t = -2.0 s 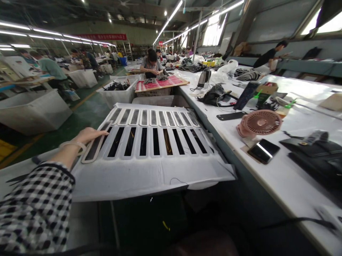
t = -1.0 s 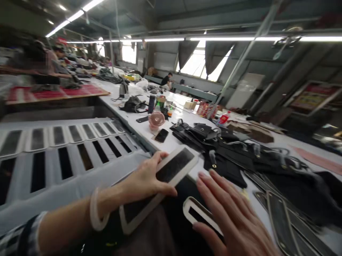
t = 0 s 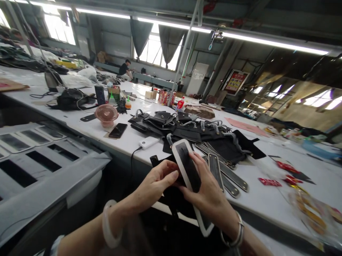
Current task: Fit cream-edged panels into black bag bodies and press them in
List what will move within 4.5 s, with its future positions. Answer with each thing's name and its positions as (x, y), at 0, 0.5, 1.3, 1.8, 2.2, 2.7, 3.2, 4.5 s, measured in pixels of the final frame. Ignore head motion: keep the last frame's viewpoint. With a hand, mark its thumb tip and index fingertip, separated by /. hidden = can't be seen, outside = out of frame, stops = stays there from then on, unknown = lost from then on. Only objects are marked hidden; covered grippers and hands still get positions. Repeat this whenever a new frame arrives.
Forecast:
cream-edged black panel: (192, 185) (188, 175) (194, 178) (187, 192) (172, 191) (168, 192) (165, 198) (176, 193)
black bag body with cream trim: (174, 226) (174, 226) (164, 201) (160, 201) (156, 202) (151, 203) (148, 200) (182, 199)
left hand: (180, 172)/(180, 172) (139, 183)/(138, 183) (139, 189)/(143, 190) (135, 188)/(144, 191) unknown
right hand: (186, 184)/(190, 153) (184, 182)/(189, 156) (192, 185)/(197, 164) (192, 201)/(183, 179) (182, 198)/(167, 180) (173, 203)/(158, 179) (166, 205)/(156, 186) (206, 196)/(202, 197)

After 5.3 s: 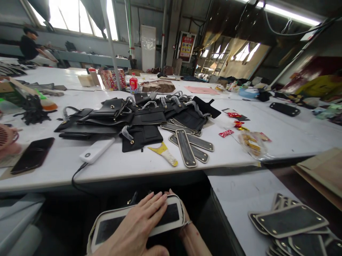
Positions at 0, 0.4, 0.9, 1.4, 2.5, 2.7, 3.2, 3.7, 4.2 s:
cream-edged black panel: (138, 224) (138, 221) (137, 221) (137, 217) (152, 213) (152, 213) (151, 211) (143, 217) (138, 220)
black bag body with cream trim: (155, 240) (159, 236) (164, 233) (166, 234) (164, 232) (166, 232) (166, 230) (156, 236) (133, 251)
left hand: (171, 255)/(173, 202) outside/(174, 206) (178, 255)/(183, 212) (174, 252)/(184, 211) (174, 192)/(179, 200) (172, 193)/(180, 200) (170, 195)/(175, 203) (166, 192)/(177, 194) (102, 199)/(114, 195)
right hand: (170, 189)/(166, 198) (169, 189)/(167, 198) (184, 197)/(168, 195) (187, 200)/(174, 192) unknown

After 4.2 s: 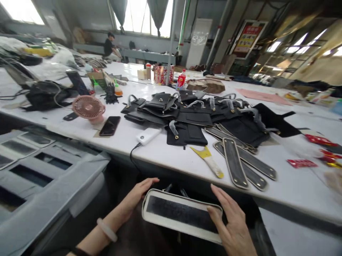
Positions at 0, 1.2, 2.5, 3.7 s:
black bag body with cream trim: (179, 240) (152, 236) (154, 242) (147, 237)
left hand: (154, 179)/(160, 180) (144, 190)/(152, 184) (143, 197)/(152, 190) (145, 197)/(152, 191)
right hand: (207, 208)/(209, 189) (153, 215)/(145, 199) (154, 212)/(146, 199) (152, 207)/(146, 203)

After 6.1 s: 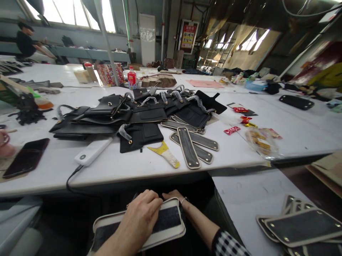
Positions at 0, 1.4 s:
black bag body with cream trim: (160, 249) outside
left hand: (158, 205)/(165, 209) (159, 221)/(163, 213)
right hand: (163, 189)/(165, 194) (169, 217)/(162, 210)

